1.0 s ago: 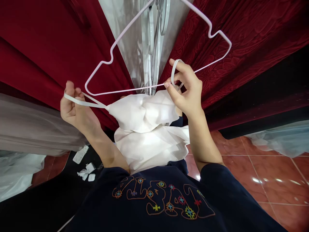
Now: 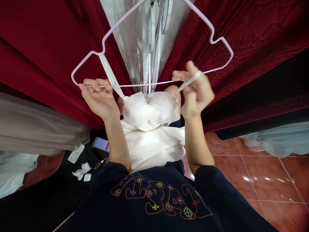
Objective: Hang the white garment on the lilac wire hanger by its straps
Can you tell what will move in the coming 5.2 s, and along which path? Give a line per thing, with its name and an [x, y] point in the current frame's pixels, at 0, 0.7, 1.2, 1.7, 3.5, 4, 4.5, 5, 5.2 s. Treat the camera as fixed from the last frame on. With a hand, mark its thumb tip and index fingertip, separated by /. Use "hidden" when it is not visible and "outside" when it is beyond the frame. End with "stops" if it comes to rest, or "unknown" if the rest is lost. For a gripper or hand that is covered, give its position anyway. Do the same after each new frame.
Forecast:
lilac wire hanger: [152, 84] [157, 86] [153, 84] [158, 83] [145, 85] [150, 88] [151, 85] [159, 85] [160, 84]
left hand: [79, 81]/[97, 93] [79, 75]/[91, 89] [77, 76]/[95, 88] [84, 76]/[98, 89] [100, 80]/[114, 89] [100, 77]/[113, 90] [102, 77]/[116, 89] [84, 96]/[88, 99] [78, 84]/[74, 79]
right hand: [187, 85]/[183, 64] [258, 49]/[264, 45] [196, 58]/[205, 52] [173, 83]/[171, 78] [184, 74]/[183, 69] [234, 48]/[247, 25] [179, 75]/[177, 63] [176, 76]/[179, 61] [174, 76]/[178, 63]

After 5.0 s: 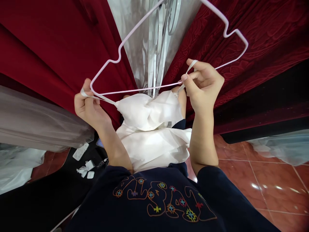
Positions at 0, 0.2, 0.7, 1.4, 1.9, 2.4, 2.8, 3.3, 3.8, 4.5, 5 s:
lilac wire hanger: [164, 86] [165, 85] [165, 86] [162, 88] [156, 82] [160, 84] [162, 85] [165, 84] [166, 85] [157, 86] [155, 85]
left hand: [91, 96]/[95, 98] [87, 84]/[84, 80] [96, 73]/[94, 68] [113, 63]/[105, 56] [75, 80]/[99, 90] [78, 80]/[98, 89] [83, 77]/[101, 91] [86, 81]/[107, 86] [118, 82]/[130, 83] [116, 78]/[127, 88] [113, 77]/[124, 91]
right hand: [182, 77]/[186, 63] [180, 78]/[184, 64] [179, 80]/[182, 68] [180, 81]/[181, 70] [226, 74]/[229, 61] [214, 58]/[221, 45] [235, 58]/[246, 38] [161, 93]/[159, 88] [162, 85]/[162, 90] [158, 85]/[158, 89] [193, 68]/[193, 68]

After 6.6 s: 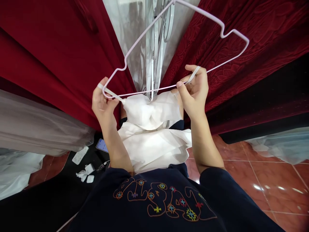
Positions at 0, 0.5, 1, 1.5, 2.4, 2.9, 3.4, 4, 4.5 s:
lilac wire hanger: [169, 86] [168, 89] [170, 88] [158, 86] [163, 88] [162, 89] [161, 90] [152, 90] [148, 90]
left hand: [117, 93]/[107, 84] [124, 80]/[113, 70] [106, 75]/[111, 82] [78, 80]/[101, 95] [83, 83]/[104, 96] [98, 83]/[115, 91] [73, 74]/[99, 68] [118, 80]/[127, 92] [110, 78]/[124, 94]
right hand: [179, 84]/[185, 69] [176, 87]/[181, 73] [174, 89]/[180, 75] [230, 67]/[240, 55] [230, 65]/[234, 53] [158, 90]/[157, 91] [159, 91]/[159, 92] [156, 92]/[155, 92] unknown

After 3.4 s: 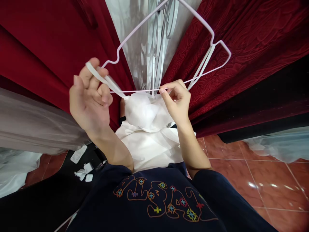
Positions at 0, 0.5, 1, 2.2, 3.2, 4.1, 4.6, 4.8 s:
lilac wire hanger: [162, 89] [153, 89] [149, 89] [158, 90] [171, 87] [163, 90] [160, 88] [162, 84]
left hand: [71, 70]/[99, 64] [119, 78]/[128, 90] [111, 75]/[125, 92] [115, 75]/[125, 91] [94, 95]/[89, 93] [125, 78]/[118, 60] [79, 82]/[93, 68] [94, 83]/[103, 69]

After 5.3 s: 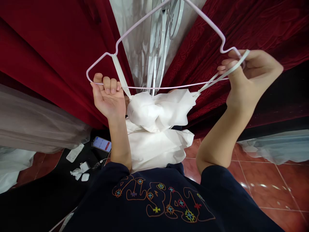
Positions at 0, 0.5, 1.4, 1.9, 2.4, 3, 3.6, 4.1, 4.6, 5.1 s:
lilac wire hanger: [163, 88] [164, 88] [166, 89] [163, 90] [152, 90] [153, 90] [150, 91] [152, 92] [159, 90] [161, 91]
white garment with straps: [156, 130] [155, 131] [152, 132] [149, 131] [152, 132] [153, 130] [154, 131] [155, 130] [156, 131] [153, 131]
left hand: [83, 80]/[103, 74] [84, 81]/[107, 81] [136, 95]/[139, 91] [89, 81]/[100, 77] [115, 79]/[130, 88] [117, 82]/[131, 85] [112, 80]/[125, 95] [112, 80]/[124, 96] [115, 80]/[128, 94] [112, 88]/[119, 90]
right hand: [227, 65]/[230, 57] [231, 58]/[249, 44] [166, 90]/[165, 91] [165, 92]/[165, 92] [180, 94]/[181, 88] [181, 89]/[185, 87] [200, 75]/[194, 80] [231, 66]/[243, 42] [223, 83]/[224, 79] [179, 88]/[189, 73]

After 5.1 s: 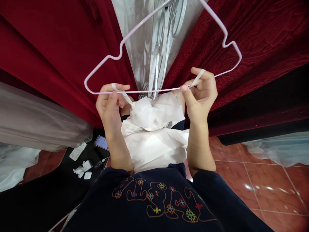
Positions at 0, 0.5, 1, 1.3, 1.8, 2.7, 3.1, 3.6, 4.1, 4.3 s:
lilac wire hanger: [163, 90] [168, 89] [165, 91] [167, 90] [173, 89] [163, 88] [167, 91] [165, 89] [161, 89] [160, 89]
left hand: [114, 87]/[121, 89] [103, 95]/[98, 90] [115, 75]/[109, 65] [122, 72]/[116, 51] [115, 60]/[120, 64] [108, 79]/[122, 88] [105, 80]/[119, 89] [107, 79]/[121, 89] [113, 81]/[124, 91] [114, 81]/[127, 89]
right hand: [182, 87]/[192, 72] [185, 87]/[198, 69] [181, 91]/[192, 72] [179, 91]/[191, 73] [182, 89]/[192, 76] [235, 83]/[238, 76] [218, 79]/[240, 58] [204, 68]/[230, 43] [168, 90]/[163, 90] [164, 93]/[161, 92]

